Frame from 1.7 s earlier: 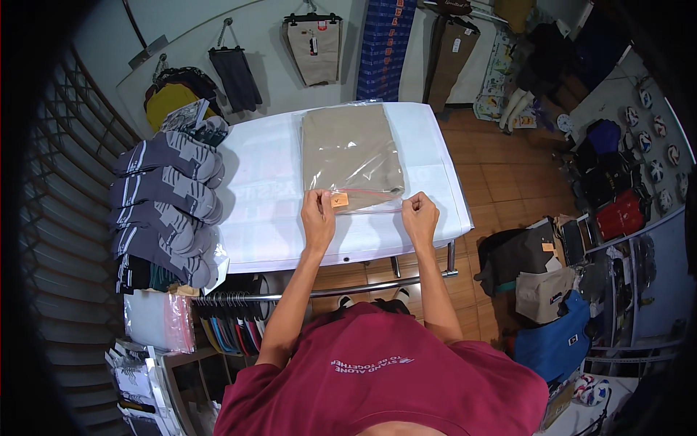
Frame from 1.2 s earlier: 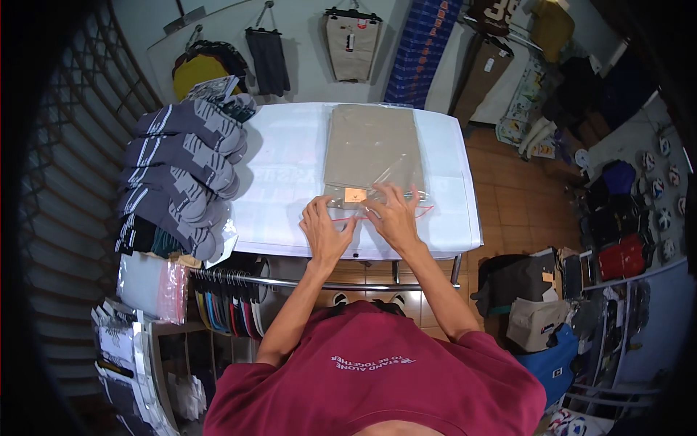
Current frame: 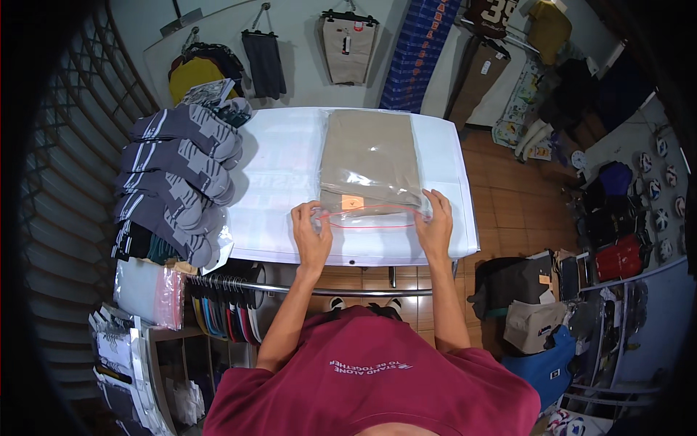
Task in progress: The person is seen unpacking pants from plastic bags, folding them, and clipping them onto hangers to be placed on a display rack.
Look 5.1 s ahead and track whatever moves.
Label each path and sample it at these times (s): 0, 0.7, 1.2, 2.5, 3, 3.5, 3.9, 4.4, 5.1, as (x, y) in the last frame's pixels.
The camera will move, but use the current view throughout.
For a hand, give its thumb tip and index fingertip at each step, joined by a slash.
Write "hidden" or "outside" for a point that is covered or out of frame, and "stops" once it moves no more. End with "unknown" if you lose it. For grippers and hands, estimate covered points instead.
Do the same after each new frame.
khaki pants with orange tags: (369, 160) (369, 160) (369, 162) (369, 206) stops
clear plastic zip bag: (370, 167) (375, 167) (372, 169) (369, 173) (365, 171) (364, 161) (370, 114) (320, 115) (141, 290)
left hand: (324, 216)/(317, 204) (334, 214)/(322, 198) (346, 138)/(326, 120) (337, 133)/(320, 121) (321, 152)/(315, 152) (305, 123)/(308, 127) (299, 88)/(303, 91) (234, 97)/(230, 95) (105, 306)/(92, 302)
right hand: (421, 211)/(427, 192) (367, 221)/(385, 197) (350, 196)/(369, 173) (371, 249)/(380, 234) (410, 155)/(415, 155) (410, 121)/(409, 122) (430, 89)/(426, 90) (382, 57)/(379, 60) (200, 281)/(202, 277)

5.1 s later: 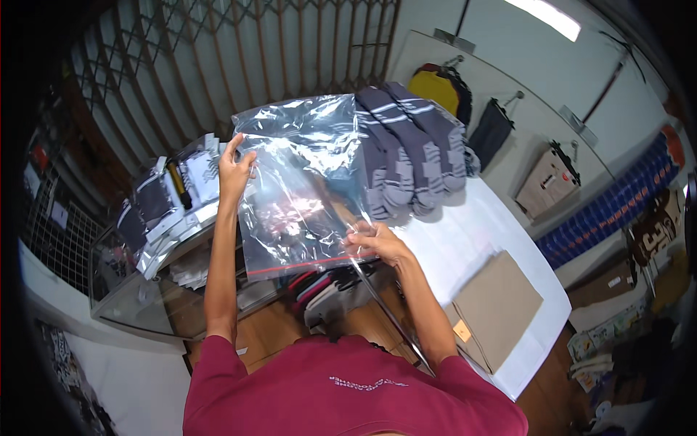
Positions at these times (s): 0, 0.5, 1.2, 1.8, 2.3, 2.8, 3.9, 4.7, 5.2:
khaki pants with orange tags: (493, 310) (493, 310) (493, 310) (493, 310) (493, 310) (493, 310) (498, 297) (507, 283) (501, 285)
clear plastic zip bag: (302, 185) (268, 191) (288, 183) (285, 184) (278, 180) (281, 188) stops
left hand: (254, 153)/(244, 135) (234, 166)/(221, 151) (259, 164)/(254, 154) (271, 176)/(267, 168) (296, 213)/(278, 202) (348, 273)/(348, 262) (453, 267)/(467, 261) (465, 292)/(477, 282) (500, 248)/(505, 233)
right hand: (351, 235)/(350, 233) (319, 215)/(317, 215) (329, 209)/(328, 208) (324, 208)/(324, 213) (311, 227)/(314, 230) (418, 276)/(413, 278) (505, 322)/(520, 322) (511, 297)/(526, 292) (533, 286)/(545, 287)

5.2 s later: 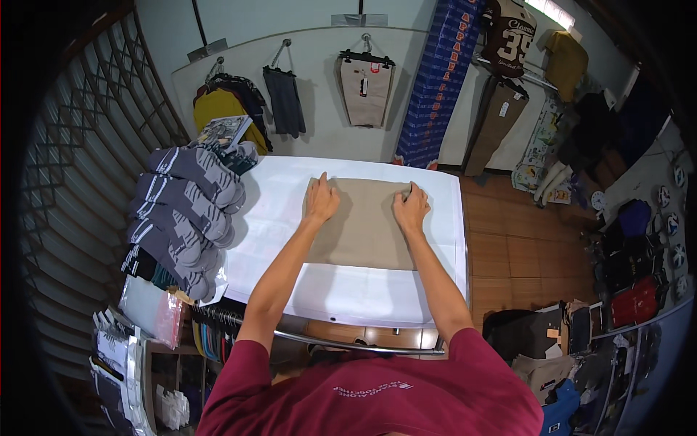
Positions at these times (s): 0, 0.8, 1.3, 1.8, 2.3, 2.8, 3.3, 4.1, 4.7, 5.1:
khaki pants with orange tags: (365, 222) (365, 224) (359, 267) (360, 271) (358, 266) (362, 262) (359, 261) (359, 290) (361, 290) (367, 273)
left hand: (333, 194)/(329, 177) (324, 223)/(325, 215) (309, 332)/(315, 326) (315, 340)/(321, 332) (328, 293)/(328, 279) (348, 203)/(341, 183) (352, 201)/(348, 192) (328, 378)/(332, 373) (331, 396)/(331, 391) (323, 405)/(322, 400)
right hand: (399, 195)/(413, 184) (412, 234)/(413, 225) (408, 341)/(406, 332) (401, 349)/(398, 340) (412, 292)/(418, 283) (397, 203)/(404, 188) (394, 205)/(398, 199) (385, 378)/(385, 371) (370, 394)/(372, 384) (362, 383)/(364, 374)

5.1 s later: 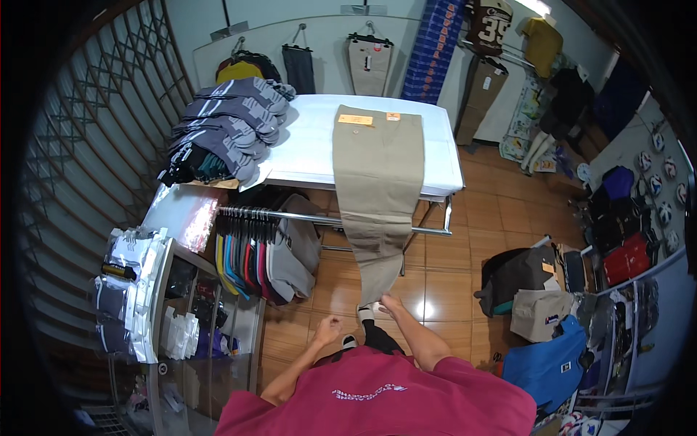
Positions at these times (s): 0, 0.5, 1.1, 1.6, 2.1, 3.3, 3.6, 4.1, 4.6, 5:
khaki pants with orange tags: (378, 196) (378, 178) stops
left hand: (339, 325)/(338, 320) (318, 374)/(321, 378) (347, 371)/(347, 370) (382, 409)/(383, 407) outside outside outside outside outside (444, 406)/(447, 409)
right hand: (376, 299)/(377, 294) (402, 328)/(406, 331) (359, 273)/(361, 276) (317, 351)/(319, 350) outside outside outside outside outside outside

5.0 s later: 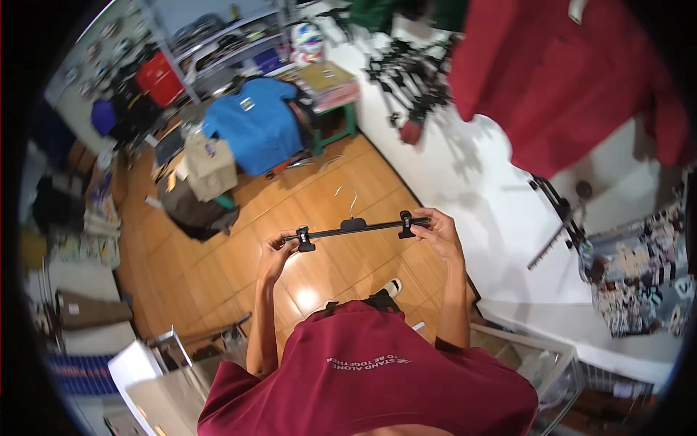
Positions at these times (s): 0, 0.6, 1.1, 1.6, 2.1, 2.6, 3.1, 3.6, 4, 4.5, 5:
black clip hanger: (354, 227) (222, 276) (184, 335) (168, 390) (153, 413) (148, 417) stops
left hand: (296, 241)/(298, 236) (213, 322)/(212, 319) (208, 382)/(210, 383) (201, 426)/(204, 428) outside outside outside outside outside outside outside
right hand: (414, 229)/(415, 214) (257, 225)/(254, 222) (187, 279)/(186, 279) (157, 338)/(157, 338) (136, 369)/(137, 369) (128, 378)/(128, 378) (125, 386)/(122, 384) outside outside/(167, 435) outside outside

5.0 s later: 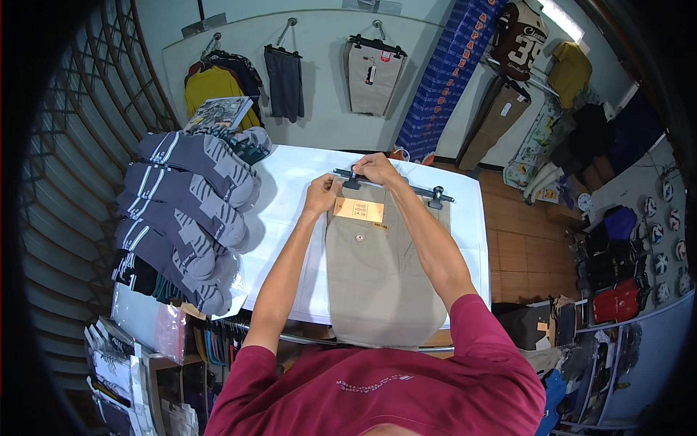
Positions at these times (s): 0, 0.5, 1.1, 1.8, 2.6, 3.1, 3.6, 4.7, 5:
khaki pants with orange tags: (386, 264) (382, 267) (373, 270) (374, 268) (375, 273) (378, 274) (390, 288) (517, 361) (520, 334)
black clip hanger: (396, 183) (391, 185) (388, 185) (381, 182) (384, 190) (389, 188) (415, 220) (565, 354) (569, 326)
left hand: (340, 186)/(338, 184) (336, 185)/(329, 177) (430, 174)/(424, 179) (434, 160)/(422, 168) (429, 180)/(419, 178) (334, 196)/(320, 185) (354, 220)/(355, 219) (537, 326)/(531, 328) (551, 298)/(543, 302)
right hand: (352, 170)/(355, 169) (367, 181)/(371, 166) (428, 210)/(438, 205) (432, 213)/(432, 212) (435, 209)/(436, 213) (442, 211)/(442, 212) (459, 250)/(458, 246) (565, 386)/(571, 379) (567, 357)/(572, 348)

